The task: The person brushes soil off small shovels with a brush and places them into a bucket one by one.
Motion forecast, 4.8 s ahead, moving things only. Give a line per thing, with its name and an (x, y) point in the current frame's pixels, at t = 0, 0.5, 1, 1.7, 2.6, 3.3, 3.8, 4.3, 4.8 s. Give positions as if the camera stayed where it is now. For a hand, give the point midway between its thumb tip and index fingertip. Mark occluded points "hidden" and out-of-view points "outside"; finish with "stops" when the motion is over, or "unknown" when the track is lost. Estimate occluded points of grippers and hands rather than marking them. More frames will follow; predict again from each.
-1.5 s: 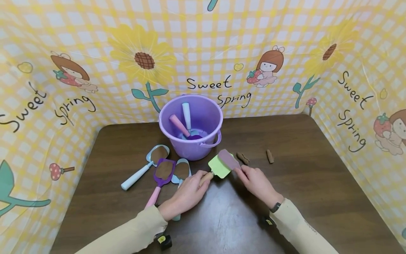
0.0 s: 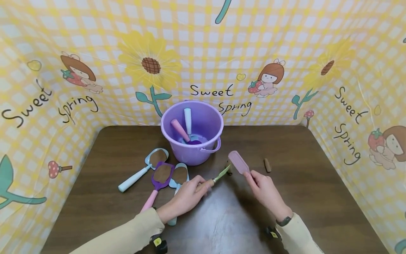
green shovel with wooden handle: (219, 176) (217, 177) (216, 177) (216, 176) (215, 173) (218, 176) (223, 174) (213, 158) (194, 131)
pink brush: (240, 165) (228, 168) (219, 172) (224, 168) (235, 164) (239, 164) (245, 162) (242, 167) (241, 169)
left hand: (202, 184) (201, 184) (198, 181) (198, 183) (198, 182) (199, 184) (199, 178) (193, 160) (175, 131)
right hand: (240, 179) (228, 181) (219, 182) (224, 181) (232, 178) (238, 177) (244, 175) (241, 180) (240, 181)

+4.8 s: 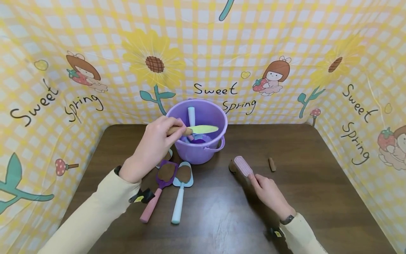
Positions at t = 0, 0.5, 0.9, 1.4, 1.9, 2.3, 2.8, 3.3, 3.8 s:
green shovel with wooden handle: (197, 130) (192, 133) (189, 136) (185, 138) (183, 134) stops
pink brush: (245, 168) (244, 169) (244, 169) (243, 169) (243, 170) (243, 169) (242, 170) (241, 172) (235, 175)
light blue pointed shovel: (182, 186) (182, 186) (182, 186) (182, 186) (182, 186) (182, 186) (183, 186) (188, 189) (202, 187)
brown soil clump: (184, 174) (184, 174) (184, 174) (184, 174) (184, 174) (184, 174) (185, 175) (196, 180) (212, 181)
left hand: (179, 130) (184, 130) (186, 135) (178, 131) (178, 153) (176, 184) (176, 198) (174, 194) (183, 192)
right hand: (244, 180) (243, 181) (243, 181) (243, 182) (243, 182) (243, 182) (242, 183) (242, 184) (235, 186)

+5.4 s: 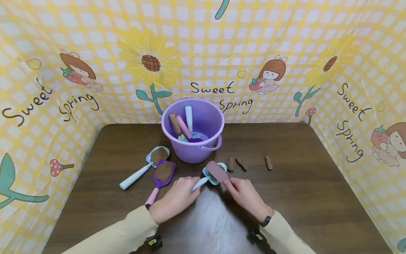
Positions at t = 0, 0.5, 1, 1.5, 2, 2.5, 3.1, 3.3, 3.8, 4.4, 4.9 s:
pink brush: (219, 173) (224, 171) (221, 171) (223, 168) (221, 170) (223, 168) (225, 166) (230, 163) (229, 164) (223, 168) (233, 162)
brown soil clump: (212, 176) (214, 173) (214, 170) (216, 170) (215, 170) (217, 169) (218, 168) stops
right hand: (221, 185) (223, 185) (223, 184) (223, 181) (222, 182) (225, 180) (225, 179) (227, 177) (228, 178) (225, 181) (231, 177)

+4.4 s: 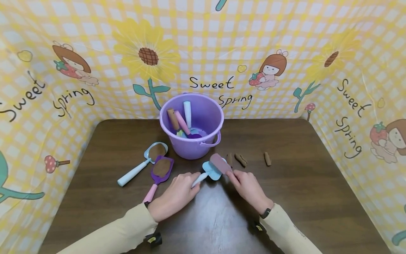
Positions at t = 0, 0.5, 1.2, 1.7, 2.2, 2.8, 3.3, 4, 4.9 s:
pink brush: (222, 165) (232, 159) (233, 159) (232, 157) (227, 164) (226, 165) (223, 165) (237, 158) (230, 162)
brown soil clump: (219, 165) (220, 165) hidden hidden hidden hidden hidden (225, 174) (225, 174)
right hand: (224, 178) (230, 174) (233, 172) (232, 172) (228, 177) (227, 177) (227, 178) (234, 174) (227, 178)

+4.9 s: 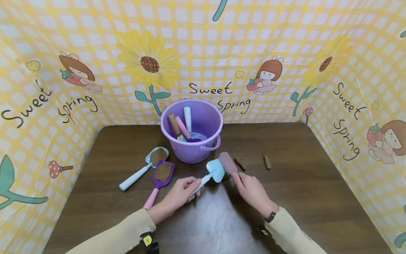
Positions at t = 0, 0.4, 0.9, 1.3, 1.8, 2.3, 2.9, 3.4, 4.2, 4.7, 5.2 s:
pink brush: (230, 164) (225, 168) (222, 175) (235, 165) (237, 164) (244, 165) (246, 169) (244, 170) (241, 170) (238, 170) (233, 175)
light blue pointed shovel: (211, 175) (213, 177) (210, 176) (214, 177) (215, 178) (208, 163) (188, 129) (188, 138) (182, 139) stops
left hand: (195, 183) (197, 184) (197, 183) (198, 185) (199, 186) (189, 167) (174, 131) (180, 132) (157, 134) (150, 176) (150, 191)
right hand: (227, 180) (225, 182) (224, 186) (233, 180) (236, 179) (243, 179) (244, 182) (243, 183) (241, 184) (238, 184) (234, 187)

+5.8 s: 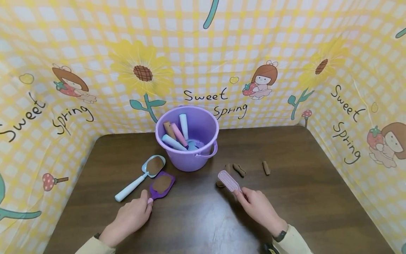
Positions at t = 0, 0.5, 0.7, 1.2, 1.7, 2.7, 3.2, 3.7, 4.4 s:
pink brush: (230, 183) (225, 183) (222, 184) (213, 184) (223, 176) (217, 177) (220, 175) (215, 179) (221, 172)
purple shovel with pink handle: (154, 197) (169, 196) (179, 194) (201, 185) (203, 183) (201, 184) (203, 182) stops
flat brown soil patch: (162, 183) (179, 183) (189, 183) (215, 173) (211, 175) (208, 179) (210, 174) (216, 170) (210, 168)
left hand: (144, 200) (158, 202) (168, 200) (189, 190) (192, 189) (192, 190) (194, 186) stops
right hand: (232, 196) (227, 196) (224, 197) (216, 197) (223, 191) (219, 191) (220, 190) (219, 191) (220, 186)

